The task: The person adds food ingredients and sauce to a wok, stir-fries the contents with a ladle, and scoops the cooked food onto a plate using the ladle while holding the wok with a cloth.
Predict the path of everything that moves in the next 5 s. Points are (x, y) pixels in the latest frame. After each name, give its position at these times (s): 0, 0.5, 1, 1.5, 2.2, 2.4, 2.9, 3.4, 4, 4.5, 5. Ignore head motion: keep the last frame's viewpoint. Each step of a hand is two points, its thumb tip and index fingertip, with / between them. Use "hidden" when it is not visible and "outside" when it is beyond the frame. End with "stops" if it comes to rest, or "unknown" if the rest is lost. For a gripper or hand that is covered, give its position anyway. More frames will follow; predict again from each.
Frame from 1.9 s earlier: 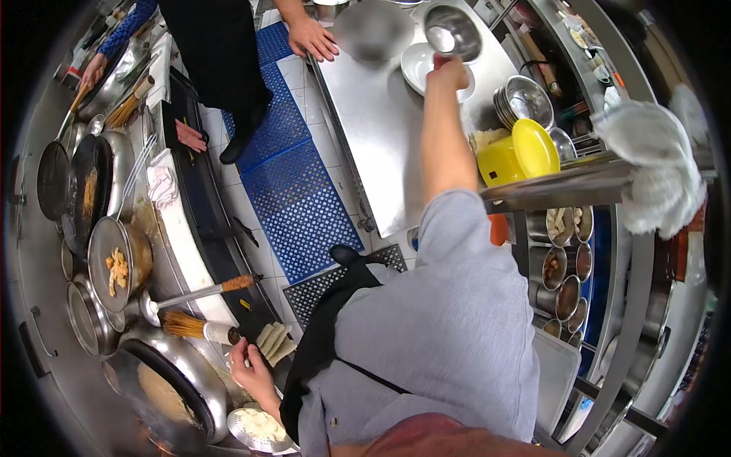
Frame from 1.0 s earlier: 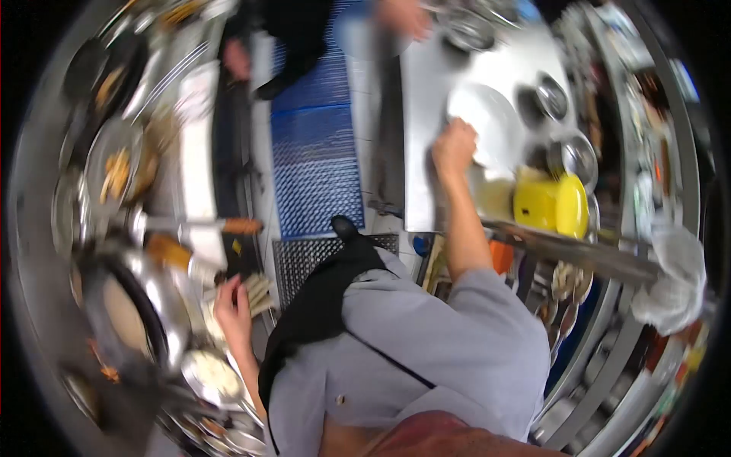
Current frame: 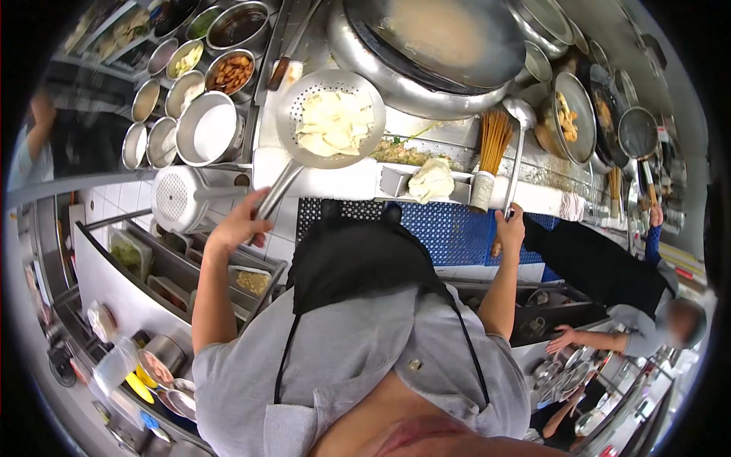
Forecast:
perforated steel skimmer: (331, 119) (349, 44) outside outside outside outside outside outside (323, 93) (324, 109) (330, 113)
pale food slices: (333, 122) (365, 50) (454, 21) (488, 54) (488, 54) (488, 54) hidden hidden hidden hidden hidden
long steel ladle with wooden handle: (515, 169) (518, 169) (521, 175) (521, 175) (521, 175) (518, 173) (554, 114) (524, 161) (517, 175) stops
wire mesh strainer: (573, 118) (573, 118) (573, 118) (573, 118) (573, 118) (573, 118) (573, 118) (573, 118) (573, 118) (573, 119) (572, 84)
golden fried food pieces: (567, 119) (567, 119) (567, 119) (567, 119) (567, 119) (567, 119) (567, 119) (567, 119) (567, 119) (563, 116) (575, 85)
left hand: (270, 227)/(268, 194) (333, 218)/(324, 170) (413, 85)/(409, 68) (413, 56)/(406, 9) (412, 59)/(406, 9) (411, 60)/(406, 12) (388, 51)/(412, 5) (356, 130)/(338, 88) (323, 231)/(314, 202) (315, 233)/(310, 204) (348, 206)/(349, 182)
right hand: (498, 212)/(514, 206) (503, 214)/(512, 207) (519, 233)/(524, 226) (524, 218)/(527, 211) (525, 214)/(530, 209) (506, 222)/(518, 208) (561, 176)/(574, 157) (509, 225)/(523, 212) (593, 197)/(606, 194) (573, 207)/(577, 199) (561, 181)/(563, 165)

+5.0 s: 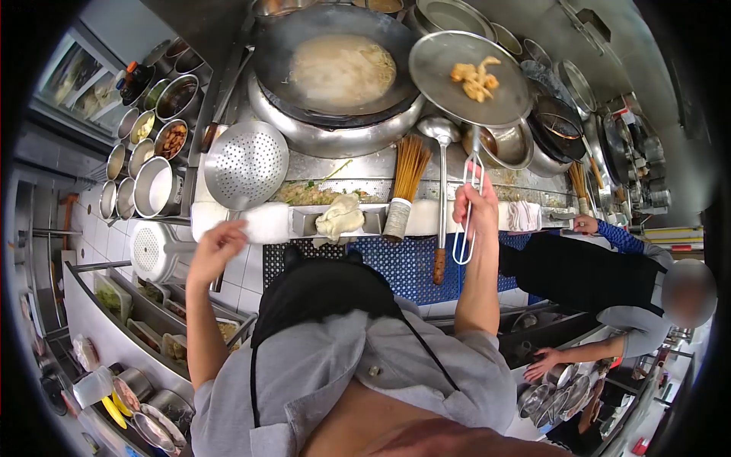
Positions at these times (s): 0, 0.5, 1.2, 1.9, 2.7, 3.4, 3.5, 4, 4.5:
wire mesh strainer: (469, 79) (387, 35) (465, 65) (498, 116) stops
golden fried food pieces: (475, 79) (354, 57) hidden hidden hidden hidden hidden hidden hidden
bunch of green scallion pieces: hidden hidden hidden hidden hidden (185, 92) (185, 92) (179, 92) (166, 81)
left hand: (241, 244)/(244, 224) (261, 285)/(262, 284) (250, 256)/(247, 241) (169, 228)/(166, 227) (162, 100)/(169, 92) (156, 95)/(159, 86) (157, 94)/(158, 86) (151, 93)/(154, 86) (137, 89)/(138, 85)
right hand: (465, 183)/(469, 166) (406, 140)/(406, 119) (477, 163)/(473, 150) (496, 199)/(508, 196) (418, 351)/(422, 351) (404, 331)/(413, 326) (401, 332)/(409, 328) (396, 328)/(399, 326) (396, 317)/(394, 320)

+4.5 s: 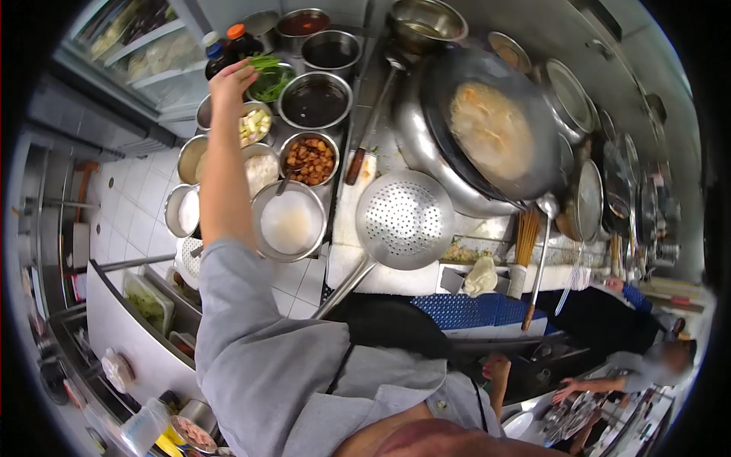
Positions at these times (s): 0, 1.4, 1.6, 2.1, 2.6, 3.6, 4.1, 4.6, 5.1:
bunch of green scallion pieces: (263, 63) (516, 68) (500, 122) (500, 122) hidden hidden hidden hidden hidden
dark sauce bottle with blue cap: (218, 62) hidden hidden hidden (219, 58) (475, 101) (464, 114) (342, 85) (215, 52)
left hand: (248, 66)/(247, 61) (585, 105)/(580, 84) (591, 107)/(586, 88) (241, 41)/(220, 44) (239, 61)/(213, 60) (493, 123)/(499, 107) (486, 133)/(489, 127) (389, 92)/(356, 39) (231, 47)/(199, 45)
right hand: (493, 355)/(489, 357) (504, 331)/(502, 332) (491, 335)/(495, 333) (479, 339)/(478, 341) (477, 360)/(472, 363) (478, 352)/(473, 360) (496, 336)/(493, 339) (472, 336)/(474, 333) (484, 335)/(481, 337)

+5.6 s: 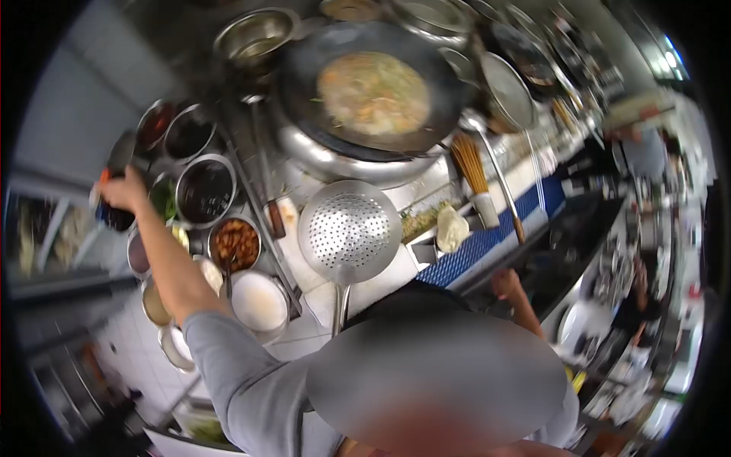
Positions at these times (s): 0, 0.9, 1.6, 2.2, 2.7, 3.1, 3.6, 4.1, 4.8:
dark sauce bottle with orange cap: (118, 189) (173, 191) (384, 76) (337, 103) (148, 182) (115, 185) (142, 202) stops
cream folded cloth: (451, 228) (451, 228) (451, 228) (451, 228) (451, 228) (451, 228) (451, 228) (451, 228) (449, 209)
left hand: (128, 163)/(102, 183) (188, 173)/(146, 164) (380, 82)/(379, 70) (328, 113)/(328, 95) (174, 160)/(129, 182) (129, 168)/(103, 177) (153, 170)/(134, 176) (466, 230)/(448, 221) (460, 201)/(452, 194)
right hand: (493, 277)/(494, 284) (488, 261)/(487, 266) (498, 281)/(497, 289) (496, 258)/(493, 261) (483, 289)/(484, 284) (495, 290)/(491, 291) (540, 232)/(538, 237) (507, 210)/(511, 202) (523, 222)/(517, 205)

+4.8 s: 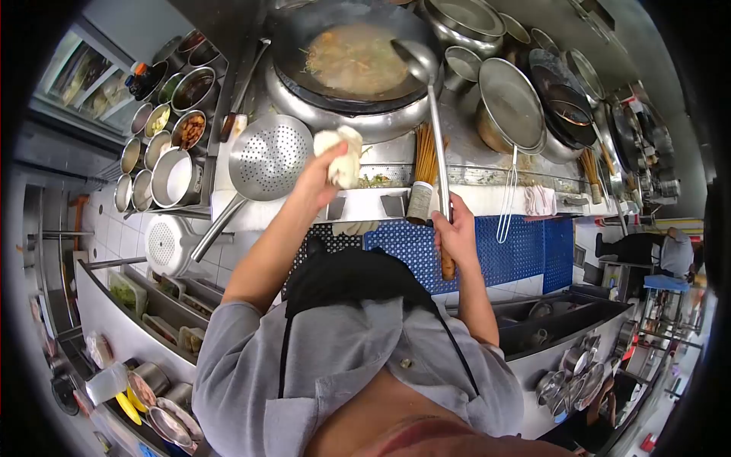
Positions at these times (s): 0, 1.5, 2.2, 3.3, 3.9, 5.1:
long steel ladle with wooden handle: (437, 143) (404, 123) (390, 101) (416, 116) (406, 108) (373, 49)
cream folded cloth: (340, 157) (347, 104) (348, 108) (346, 98) (339, 131) (344, 100)
large black wok: (355, 55) (353, 58) (355, 58) (353, 55) (347, 73) (352, 51)
left hand: (344, 145)/(351, 144) (336, 90)/(347, 89) (338, 94)/(347, 93) (335, 86)/(344, 85) (329, 113)/(339, 112) (336, 85)/(344, 88)
right hand: (435, 215)/(439, 195) (433, 176)/(427, 135) (412, 137)/(406, 103) (453, 176)/(454, 138) (436, 149)/(430, 116) (376, 69)/(388, 58)

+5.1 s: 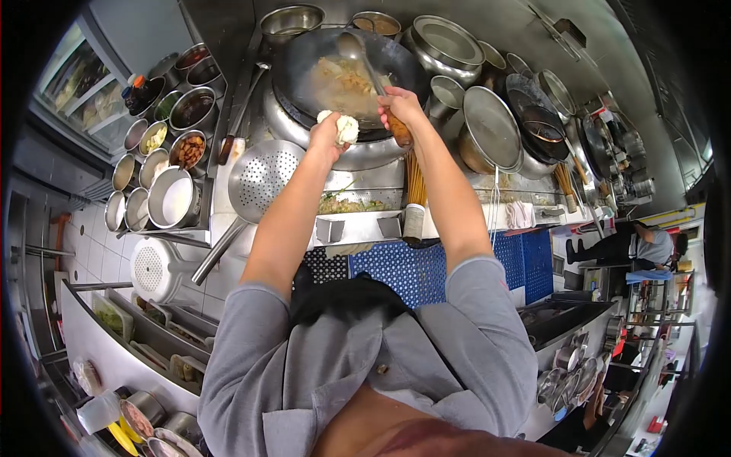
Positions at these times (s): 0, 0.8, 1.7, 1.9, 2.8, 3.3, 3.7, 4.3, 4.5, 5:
long steel ladle with wooden handle: (375, 80) (422, 114) (443, 215) (439, 214) (433, 220) stops
cream folded cloth: (344, 128) (354, 132) (359, 224) (359, 264) (432, 337) (427, 334) (423, 333) (428, 322) (433, 335) (425, 315)
left hand: (338, 113)/(344, 116) (342, 117)/(352, 117) (359, 198)/(376, 214) (363, 239)/(383, 260) (424, 327)/(434, 326) (423, 338)/(437, 313) (429, 332)/(433, 313) (396, 276)/(388, 272) (406, 294)/(400, 294) (395, 284)/(392, 285)
right hand: (378, 100)/(386, 89) (424, 158)/(433, 136) (432, 254)/(446, 238) (425, 253)/(433, 243) (427, 349)/(439, 342) (439, 345)/(466, 335) (437, 334)/(431, 321) (475, 350)/(467, 345) (480, 350)/(470, 348) (474, 323)/(468, 324)

